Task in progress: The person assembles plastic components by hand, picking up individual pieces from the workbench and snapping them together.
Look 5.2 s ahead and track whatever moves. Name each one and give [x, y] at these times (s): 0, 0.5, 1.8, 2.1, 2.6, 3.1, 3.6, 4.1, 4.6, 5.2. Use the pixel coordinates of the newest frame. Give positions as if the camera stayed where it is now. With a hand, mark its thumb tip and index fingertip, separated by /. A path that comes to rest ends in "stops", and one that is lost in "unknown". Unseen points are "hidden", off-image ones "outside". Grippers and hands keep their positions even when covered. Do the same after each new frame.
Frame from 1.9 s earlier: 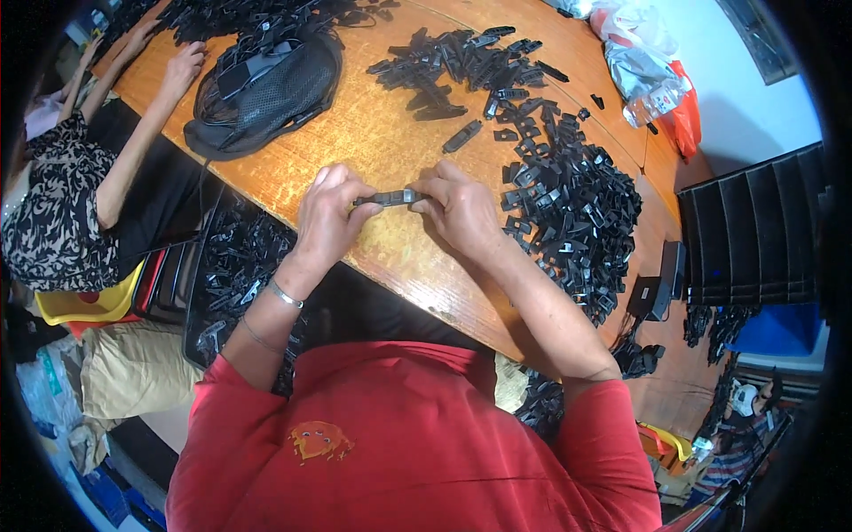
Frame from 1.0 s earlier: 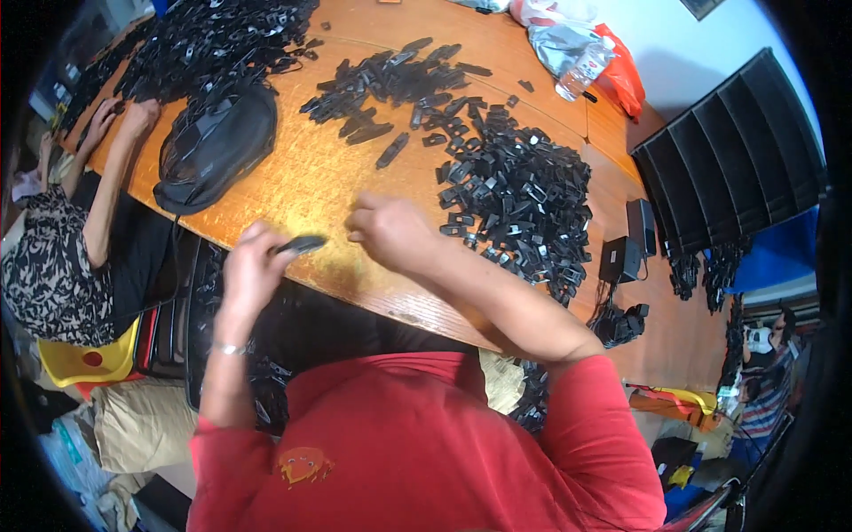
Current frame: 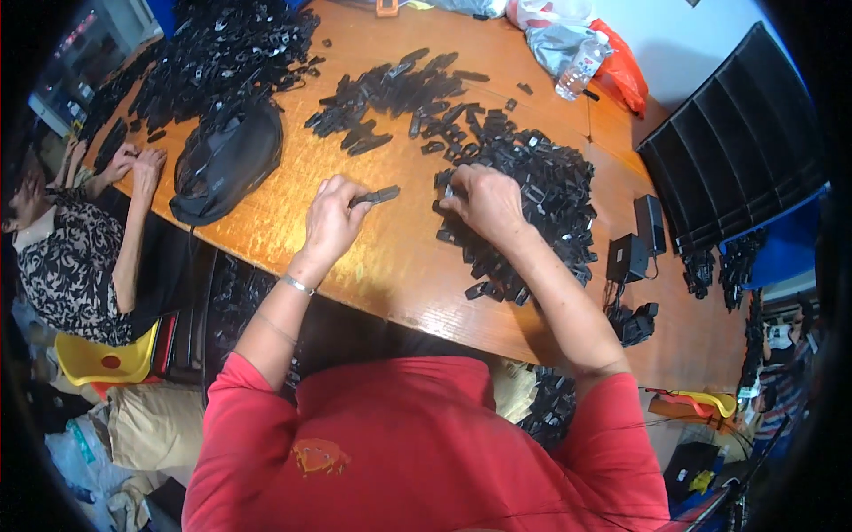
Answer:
long black plastic piece: [378, 196] [362, 219] hidden hidden hidden hidden hidden hidden hidden hidden
small black plastic clip: [449, 193] [386, 214] hidden hidden hidden hidden hidden hidden hidden hidden
long black plastic piece: hidden hidden [369, 145] [379, 174] [373, 209] [365, 212] [367, 212] [275, 264] hidden hidden
small black plastic clip: hidden hidden [428, 148] [393, 211] [399, 220] [387, 208] [392, 207] [290, 262] hidden hidden
long black plastic piece: hidden hidden hidden hidden hidden hidden hidden hidden [363, 136] [358, 196]
left hand: [367, 206]/[362, 196] [357, 228]/[352, 216] [360, 157]/[355, 150] [368, 194]/[367, 188] [359, 211]/[365, 197] [357, 223]/[352, 210] [363, 221]/[355, 211] [269, 265]/[271, 251] [356, 136]/[366, 124] [359, 187]/[364, 177]
right hand: [446, 203]/[460, 186] [389, 220]/[392, 206] [431, 179]/[429, 167] [388, 222]/[398, 206] [403, 227]/[411, 217] [386, 217]/[387, 204] [393, 216]/[393, 204] [385, 207]/[386, 201] [430, 161]/[425, 157] [408, 210]/[411, 195]

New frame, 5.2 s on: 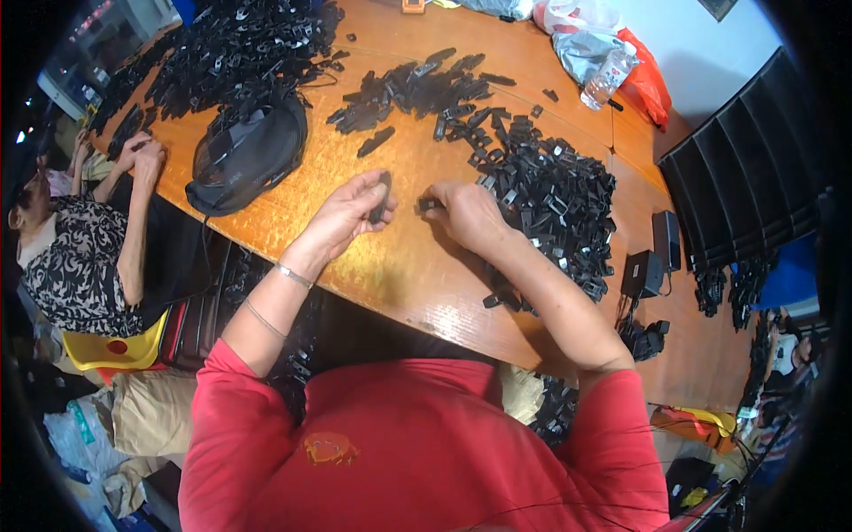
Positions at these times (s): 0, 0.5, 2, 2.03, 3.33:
long black plastic piece: [379, 198] [382, 215] [339, 244] [326, 252] hidden
small black plastic clip: [429, 203] [411, 211] [355, 242] [342, 250] hidden
long black plastic piece: [375, 141] [375, 141] [375, 141] [375, 141] [387, 178]
left hand: [382, 190]/[387, 178] [375, 225]/[374, 203] [333, 251]/[330, 242] [314, 262]/[311, 252] [375, 188]/[375, 175]
right hand: [430, 215]/[434, 200] [404, 221]/[407, 205] [386, 233]/[392, 226] [394, 234]/[401, 227] [421, 200]/[423, 186]

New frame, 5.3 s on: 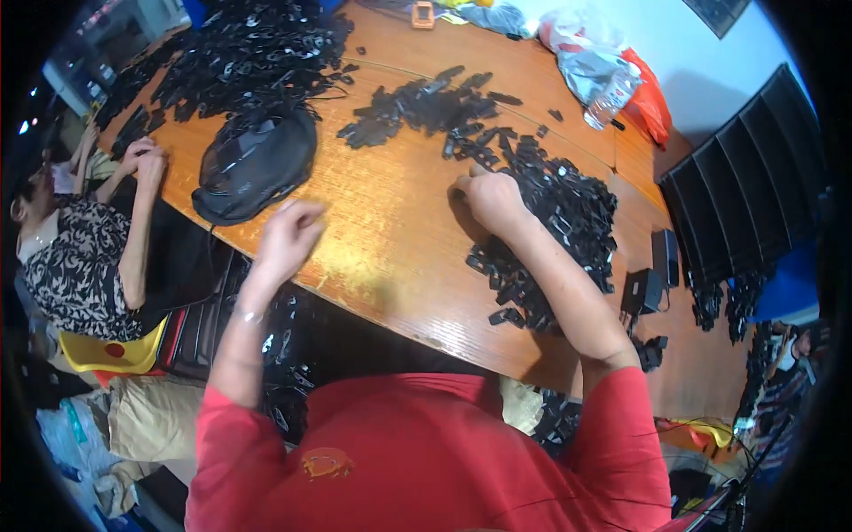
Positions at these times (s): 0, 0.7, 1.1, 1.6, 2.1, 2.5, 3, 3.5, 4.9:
long black plastic piece: hidden [372, 163] [368, 197] [371, 210] [375, 220] [376, 229] [372, 225] [376, 229] hidden
small black plastic clip: hidden [435, 203] [430, 200] [429, 203] [428, 205] [397, 220] [387, 220] [397, 222] hidden
left hand: [315, 226]/[315, 211] [361, 175]/[360, 163] [352, 208]/[348, 204] [362, 205]/[374, 196] [373, 233]/[365, 216] [368, 238]/[360, 228] [368, 232]/[362, 222] [368, 235]/[363, 225] [410, 151]/[397, 133]
right hand: [471, 197]/[469, 195] [448, 204]/[463, 196] [425, 209]/[444, 198] [424, 220]/[412, 206] [443, 209]/[446, 195] [402, 227]/[398, 213] [387, 227]/[386, 219] [398, 219]/[400, 203] [416, 230]/[422, 218]

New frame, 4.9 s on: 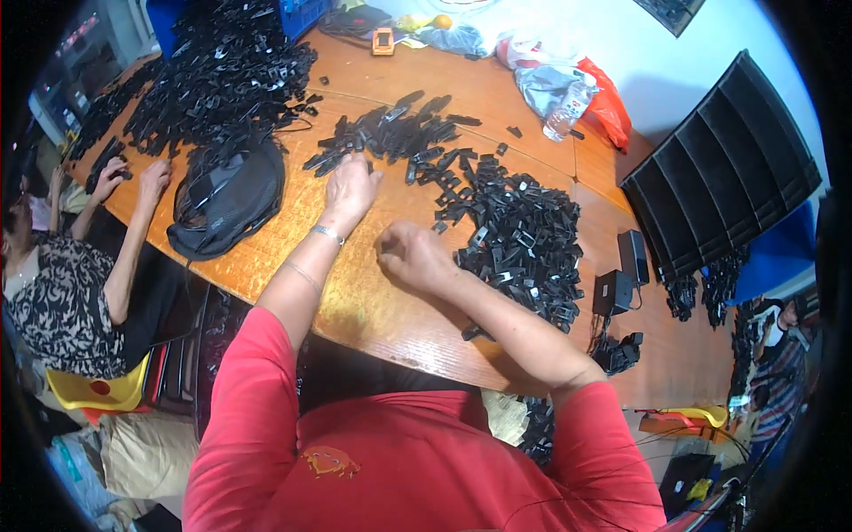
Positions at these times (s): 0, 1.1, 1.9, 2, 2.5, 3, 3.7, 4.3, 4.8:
long black plastic piece: hidden hidden hidden hidden [352, 213] [347, 267] [311, 290] hidden hidden
small black plastic clip: hidden hidden hidden hidden [391, 268] [378, 260] [329, 288] hidden hidden
long black plastic piece: hidden hidden hidden hidden [349, 201] [338, 218] [338, 218] [340, 217] [356, 254]
small black plastic clip: hidden hidden hidden hidden hidden hidden hidden [444, 212] [373, 280]
left hand: [378, 178]/[365, 161] [349, 258]/[343, 246] [301, 238]/[302, 217] [322, 198]/[322, 176] [340, 220]/[342, 208] [340, 276]/[337, 260] [303, 301]/[299, 291] [327, 228]/[324, 212] [363, 287]/[360, 278]
right hand: [387, 255]/[392, 243] [375, 251]/[374, 237] [439, 233]/[436, 229] [437, 233]/[436, 229] [393, 276]/[396, 265] [383, 272]/[385, 263] [361, 283]/[364, 272] [451, 223]/[447, 217] [375, 292]/[377, 276]

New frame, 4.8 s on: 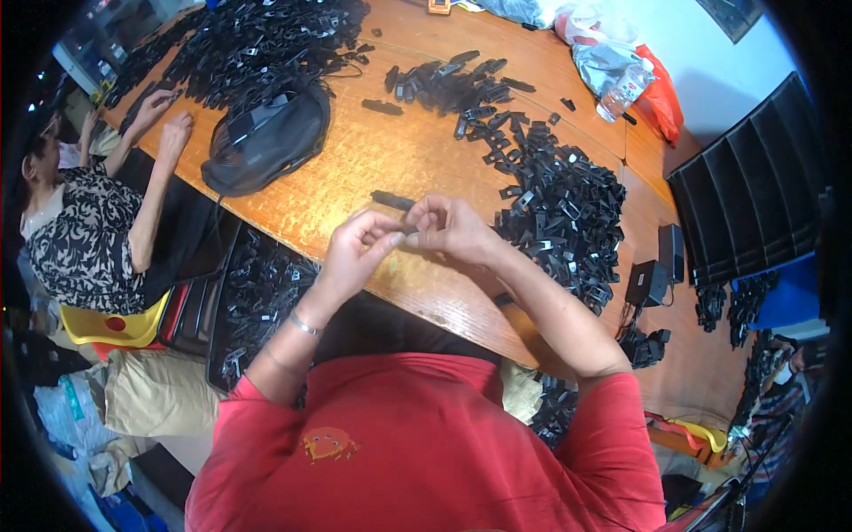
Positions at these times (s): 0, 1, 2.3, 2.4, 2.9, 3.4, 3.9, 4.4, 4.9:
small black plastic clip: [407, 230] [415, 199] hidden hidden hidden hidden hidden hidden hidden
long black plastic piece: [382, 106] [382, 106] hidden hidden [410, 185] [404, 187] [263, 236] hidden hidden
small black plastic clip: hidden hidden hidden hidden [450, 189] [423, 186] hidden hidden hidden
small black plastic clip: hidden hidden hidden hidden hidden hidden hidden [486, 185] [433, 217]
left hand: [397, 236]/[394, 226] [388, 204]/[387, 191] [403, 115]/[388, 112] [399, 120]/[384, 115] [396, 195]/[398, 180] [396, 196]/[394, 184] [276, 243]/[284, 229] [455, 129]/[462, 123] [412, 195]/[415, 187]
right hand: [408, 242]/[412, 226] [415, 206]/[421, 201] [463, 205]/[464, 199] [457, 204]/[459, 200] [451, 201]/[458, 194] [423, 191]/[424, 182] [475, 199]/[486, 192] [483, 193]/[482, 178] [438, 222]/[440, 214]

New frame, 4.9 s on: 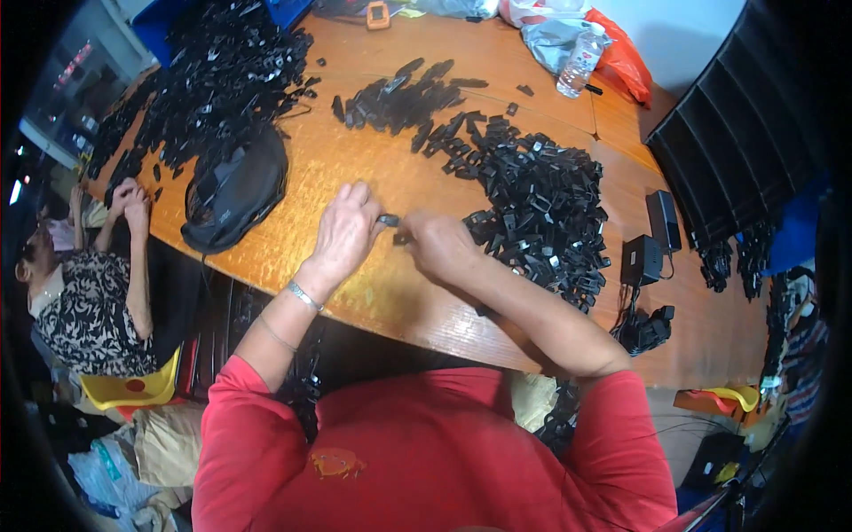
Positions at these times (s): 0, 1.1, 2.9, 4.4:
long black plastic piece: [385, 219] [290, 292] hidden hidden
small black plastic clip: [402, 238] [306, 289] hidden hidden
left hand: [377, 221]/[377, 213] [284, 302]/[281, 289] [369, 228]/[364, 217] [382, 111]/[373, 95]
right hand: [408, 242]/[408, 233] [400, 237]/[403, 231] [406, 223]/[406, 210] [427, 180]/[425, 172]

